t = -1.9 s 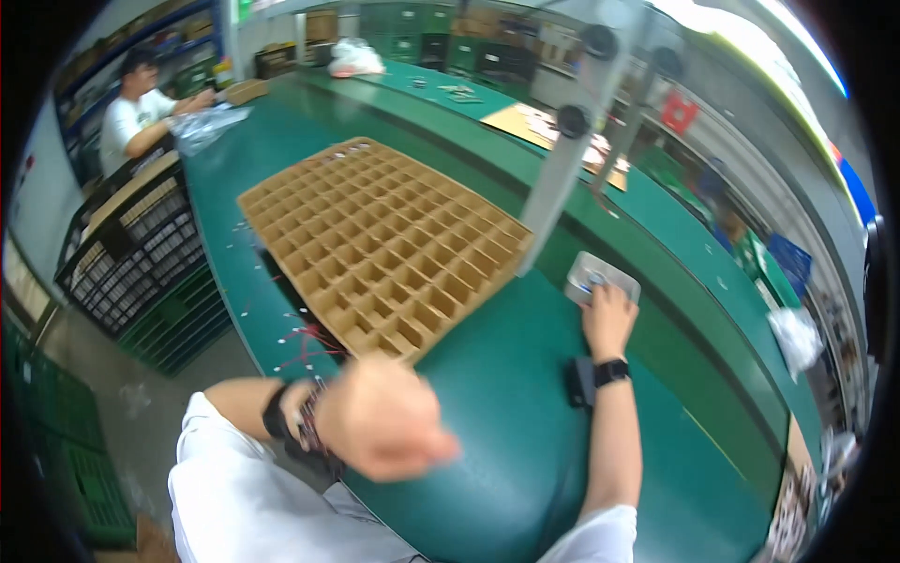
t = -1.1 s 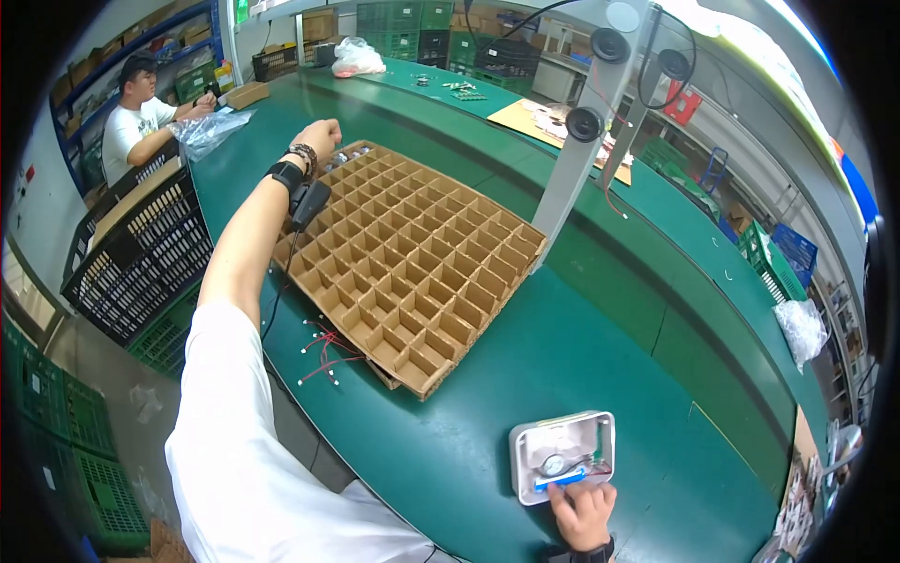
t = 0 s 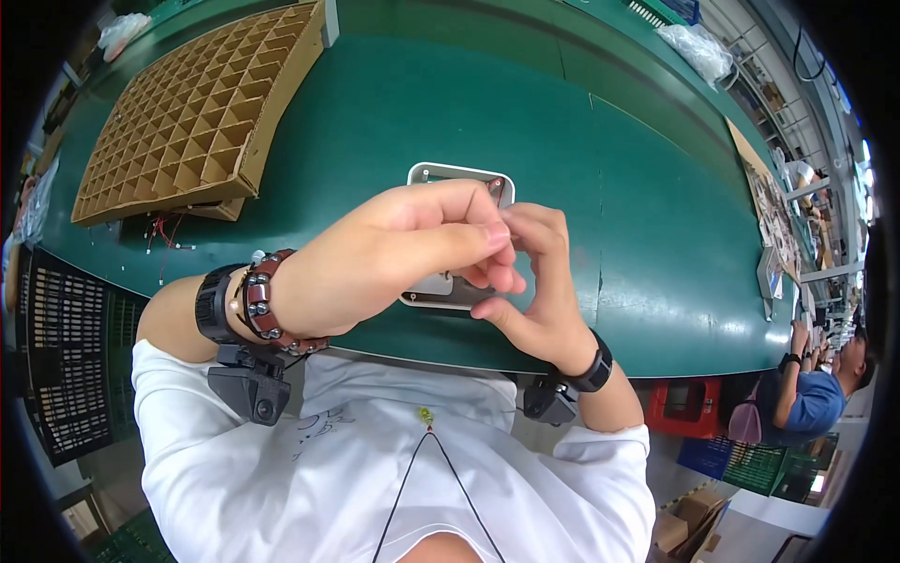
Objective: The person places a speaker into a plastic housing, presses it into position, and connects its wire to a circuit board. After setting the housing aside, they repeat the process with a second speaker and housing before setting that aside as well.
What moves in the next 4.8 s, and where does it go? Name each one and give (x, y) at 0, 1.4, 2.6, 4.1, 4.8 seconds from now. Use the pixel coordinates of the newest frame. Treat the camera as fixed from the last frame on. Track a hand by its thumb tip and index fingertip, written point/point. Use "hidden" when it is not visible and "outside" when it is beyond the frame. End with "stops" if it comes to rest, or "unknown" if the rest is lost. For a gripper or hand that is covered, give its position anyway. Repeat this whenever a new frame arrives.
round black speaker with red wire: hidden (504, 152) (455, 217) (430, 287) (433, 277)
left hand: (493, 228)/(495, 259) (440, 246)/(431, 228) (403, 271)/(411, 195) (401, 287)/(404, 231) (361, 284)/(395, 291)
right hand: (462, 308)/(499, 217) (533, 141)/(506, 127) (453, 260)/(474, 194) (441, 319)/(447, 270) (430, 311)/(444, 267)

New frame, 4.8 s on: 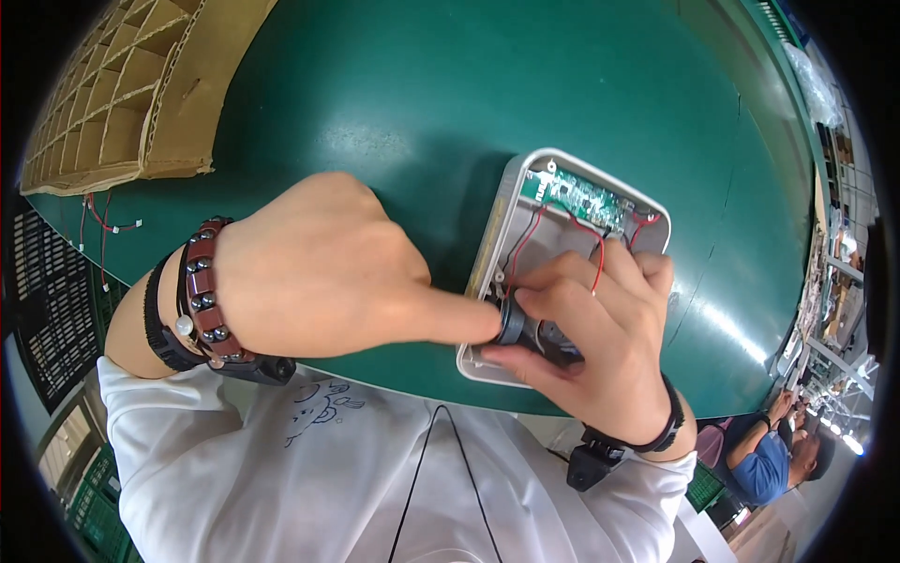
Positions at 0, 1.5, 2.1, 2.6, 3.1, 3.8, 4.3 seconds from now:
white plastic housing with circuit board: (562, 270) (572, 293) (564, 289) (552, 288) (546, 294) (552, 285) (565, 269)
round black speaker with red wire: (517, 322) (512, 337) (502, 328) (496, 328) (490, 334) (491, 326) hidden
left hand: (405, 305)/(456, 326) (557, 235)/(567, 244) (534, 206)/(548, 162) (520, 214)/(553, 170) unknown
right hand: (498, 360)/(540, 317) (621, 245)/(630, 242) (624, 254)/(629, 232) (621, 266)/(621, 249) (615, 266)/(611, 246) (596, 268)/(606, 245) (465, 372)/(471, 326)

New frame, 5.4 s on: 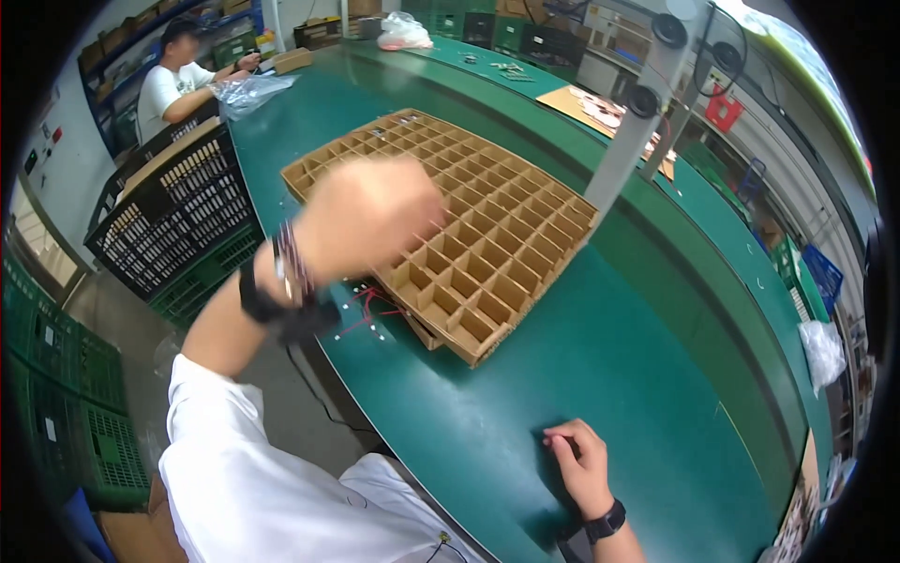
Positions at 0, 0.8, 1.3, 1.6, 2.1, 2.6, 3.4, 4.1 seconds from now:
round black speaker with red wire: hidden (363, 110) (605, 341) (589, 471) (612, 452) (597, 445) (581, 447) (570, 451)
left hand: (421, 221)/(419, 217) (360, 92)/(362, 86) (605, 288)/(602, 285) (608, 442)/(614, 444) (594, 472)/(620, 437) (582, 464)/(606, 429) (563, 463)/(575, 428) (549, 453)/(562, 426)
right hand: (553, 438)/(546, 434) (551, 430)/(546, 427) (604, 425)/(624, 386) (600, 473)/(586, 431) (615, 458)/(614, 438) (579, 470)/(613, 434) (575, 465)/(604, 434) (567, 470)/(598, 439)

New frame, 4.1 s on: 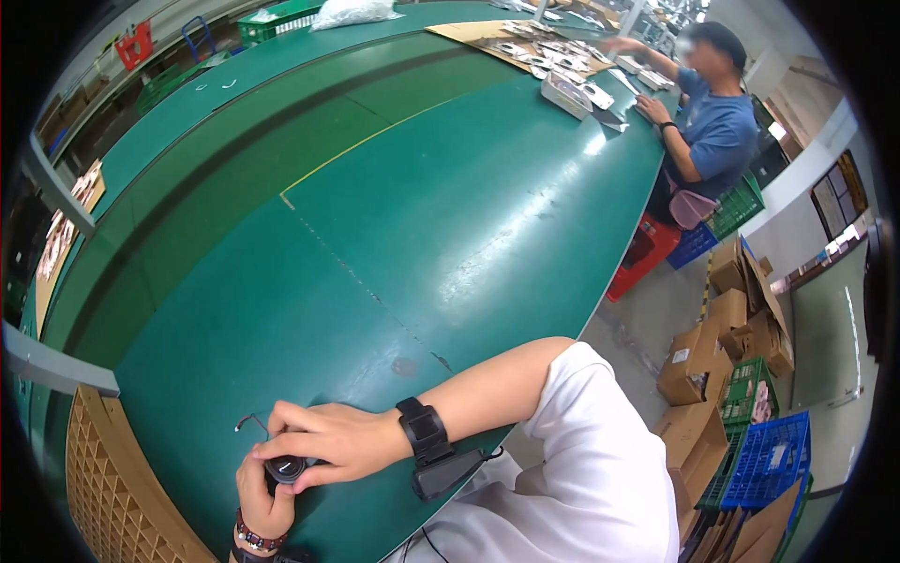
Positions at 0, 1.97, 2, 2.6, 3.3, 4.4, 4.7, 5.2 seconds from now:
round black speaker with red wire: (287, 464) (283, 446) (279, 439) (274, 447) (293, 500) (280, 484) (292, 490) (288, 487)
left hand: (294, 480)/(270, 452) (266, 442)/(265, 431) (263, 440)/(263, 429) (262, 456)/(246, 420) (304, 511)/(278, 475) (264, 499)/(254, 463) (277, 498)/(268, 468) (279, 495)/(267, 467)
right hand: (299, 488)/(259, 456) (294, 460)/(249, 441) (291, 456)/(248, 440) (290, 467)/(246, 438) (323, 513)/(278, 485) (310, 510)/(263, 481) (317, 513)/(276, 487) (316, 510)/(279, 476)

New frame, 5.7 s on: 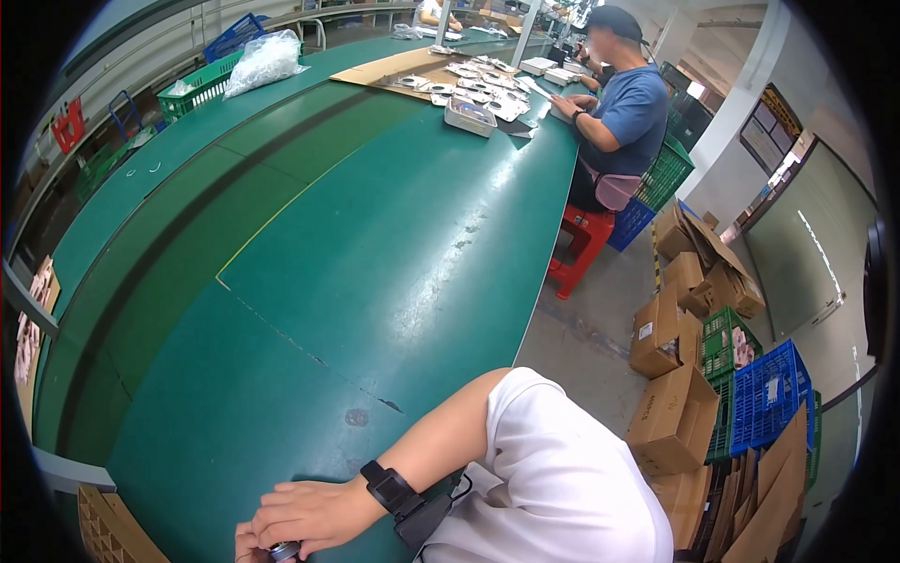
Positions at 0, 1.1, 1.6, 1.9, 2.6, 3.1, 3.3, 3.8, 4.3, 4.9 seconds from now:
round black speaker with red wire: (285, 550) (319, 517) (315, 513) (320, 512) (305, 540) (299, 538) (299, 534) (291, 529) (296, 533) (288, 503)
left hand: (289, 558)/(263, 533) (335, 531)/(306, 515) (326, 532)/(300, 511) (326, 534)/(303, 512) outside/(284, 537) (326, 556)/(275, 534) (310, 551)/(279, 528) (293, 541)/(263, 525) (278, 540)/(274, 536) (202, 548)/(212, 536)
right hand: (308, 558)/(272, 544) (340, 514)/(305, 503) (345, 518)/(312, 495) (352, 530)/(308, 501) (315, 546)/(280, 524) (300, 530)/(274, 514) (295, 528)/(264, 509) (315, 543)/(268, 521) (308, 545)/(277, 524) (276, 496)/(264, 489)

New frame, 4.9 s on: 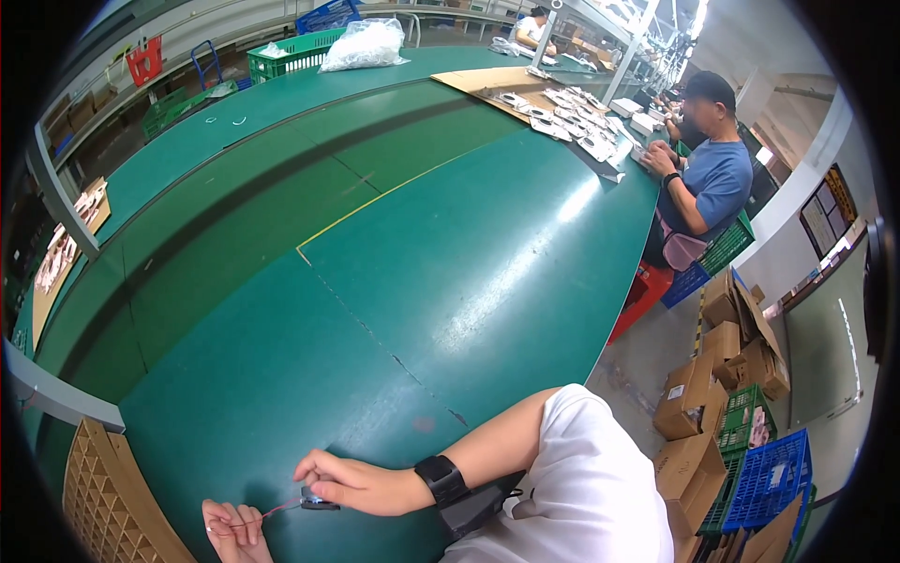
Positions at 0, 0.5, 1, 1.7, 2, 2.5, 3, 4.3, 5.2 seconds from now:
round black speaker with red wire: (319, 498) (332, 476) (358, 459) (339, 517) (334, 514) (335, 519) (323, 511) (331, 519) (366, 505)
left hand: (211, 526)/(223, 513) (250, 525)/(274, 514) (251, 518)/(280, 511) (261, 514)/(259, 501) (305, 520)/(275, 491) (319, 529)/(313, 522) (288, 514)/(286, 512) (319, 529)/(309, 535) (356, 528)/(345, 522)
right hand: (312, 491)/(296, 480) (341, 453)/(326, 453) (354, 433)/(337, 442) (350, 524)/(322, 501) (343, 522)/(318, 496) (337, 517)/(317, 495) (326, 515)/(309, 493) (320, 509)/(309, 497) (358, 491)/(334, 475)

